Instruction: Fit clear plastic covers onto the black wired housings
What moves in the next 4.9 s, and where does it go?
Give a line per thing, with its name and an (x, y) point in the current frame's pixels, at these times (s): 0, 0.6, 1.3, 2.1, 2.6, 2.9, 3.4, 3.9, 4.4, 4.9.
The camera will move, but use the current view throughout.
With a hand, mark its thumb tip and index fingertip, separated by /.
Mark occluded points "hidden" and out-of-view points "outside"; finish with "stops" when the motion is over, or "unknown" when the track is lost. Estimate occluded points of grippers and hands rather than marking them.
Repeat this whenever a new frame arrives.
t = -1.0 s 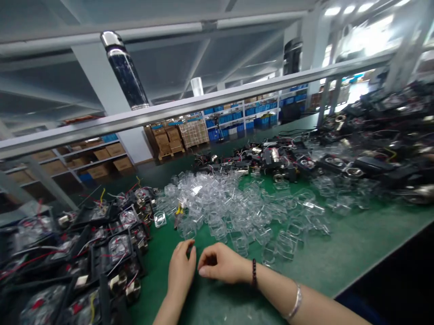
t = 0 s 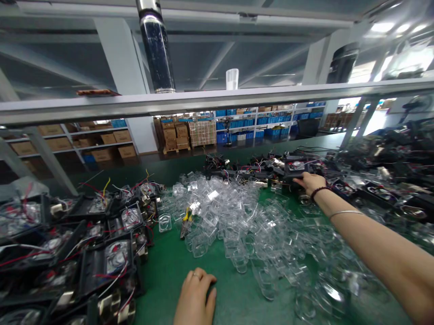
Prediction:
black wired housing: (296, 170) (221, 277) (192, 308) (205, 284) (202, 298) (199, 298) (197, 300) (195, 297) (197, 302) (195, 296)
left hand: (210, 290)/(217, 285) (232, 320)/(210, 273) (192, 270)/(193, 254) (229, 306)/(229, 307) (202, 279)/(204, 281) (200, 280)/(206, 285) (199, 282)/(199, 263) (205, 284)/(213, 278) outside (215, 294)/(219, 300)
right hand: (296, 167)/(296, 168) (239, 276)/(241, 276) (229, 252)/(230, 265) (223, 271)/(230, 289) (208, 296)/(201, 292) (209, 301)/(209, 312) (209, 298)/(209, 308) (209, 293)/(212, 313) (221, 263)/(222, 279) (214, 284)/(212, 302)

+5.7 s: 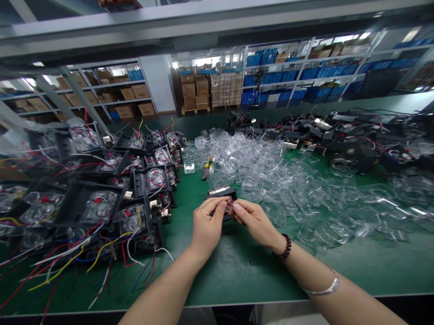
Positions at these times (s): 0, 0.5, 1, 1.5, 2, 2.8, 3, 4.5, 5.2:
clear plastic cover: hidden hidden hidden hidden hidden (215, 198) (218, 202) (229, 214) (230, 215)
left hand: (225, 202)/(231, 199) (231, 200)/(231, 207) (231, 201)/(232, 205) (229, 202)/(228, 210) (220, 183)/(222, 191) (219, 193)/(214, 189) (228, 205)/(218, 184) (237, 211)/(236, 200) (238, 211)/(237, 200)

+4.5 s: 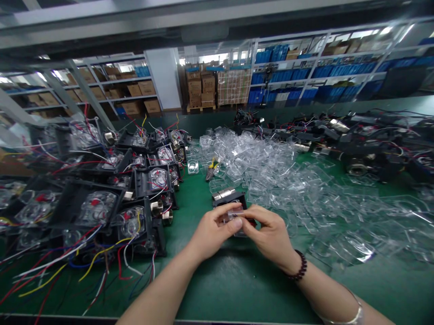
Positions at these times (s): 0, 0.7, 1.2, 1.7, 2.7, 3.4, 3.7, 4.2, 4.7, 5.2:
right hand: (238, 218)/(234, 222) (239, 217)/(233, 219) (243, 220)/(237, 216) (242, 219)/(235, 217) (240, 217)/(243, 222) (241, 219)/(232, 217) (241, 217)/(232, 216) (239, 221)/(230, 218) (240, 219)/(235, 220) (241, 218)/(244, 221)

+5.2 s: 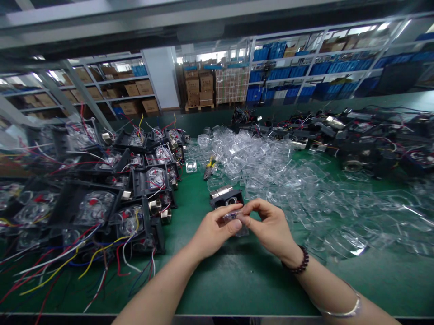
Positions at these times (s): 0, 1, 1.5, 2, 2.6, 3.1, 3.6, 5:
clear plastic cover: (235, 223) (233, 220) (228, 219) (229, 221) (216, 212) (227, 222) stops
left hand: (244, 222)/(244, 206) (227, 207)/(228, 207) (224, 203)/(225, 207) (226, 202)/(228, 208) (211, 194)/(211, 199) (223, 203)/(225, 210) (227, 207)/(229, 212) (222, 204)/(225, 208)
right hand: (237, 215)/(241, 218) (234, 213)/(232, 212) (235, 216)/(232, 221) (234, 218)/(231, 224) (247, 202)/(241, 207) (238, 215)/(236, 221) (238, 217)/(236, 222) (235, 217)/(226, 212)

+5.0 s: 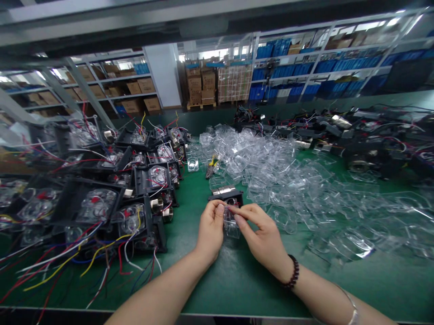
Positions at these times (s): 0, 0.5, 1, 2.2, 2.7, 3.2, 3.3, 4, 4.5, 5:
clear plastic cover: (231, 223) (235, 223) (235, 219) (228, 211) (232, 213) (229, 208) stops
left hand: (224, 204)/(227, 208) (233, 209)/(233, 209) (232, 207)/(232, 207) (224, 215)/(231, 198) (228, 218)/(237, 204) (217, 210)/(213, 182) (221, 209)/(209, 183) (225, 214)/(206, 182) (224, 213)/(218, 195) (230, 212)/(220, 193)
right hand: (237, 217)/(228, 212) (239, 212)/(245, 214) (238, 212)/(239, 210) (231, 237)/(231, 244) (241, 208)/(238, 193) (230, 219)/(227, 198) (231, 219)/(228, 199) (229, 216)/(228, 199) (228, 216)/(230, 201) (231, 212)/(238, 183)

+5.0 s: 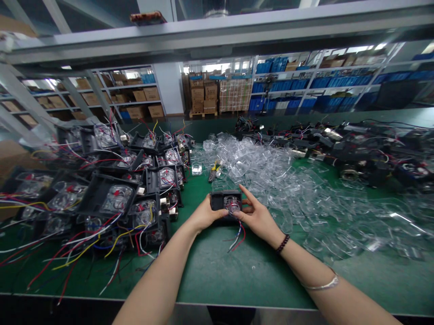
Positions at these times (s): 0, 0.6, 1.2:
right hand: (233, 212)/(240, 186) (231, 214)/(235, 194) (232, 215)/(233, 197)

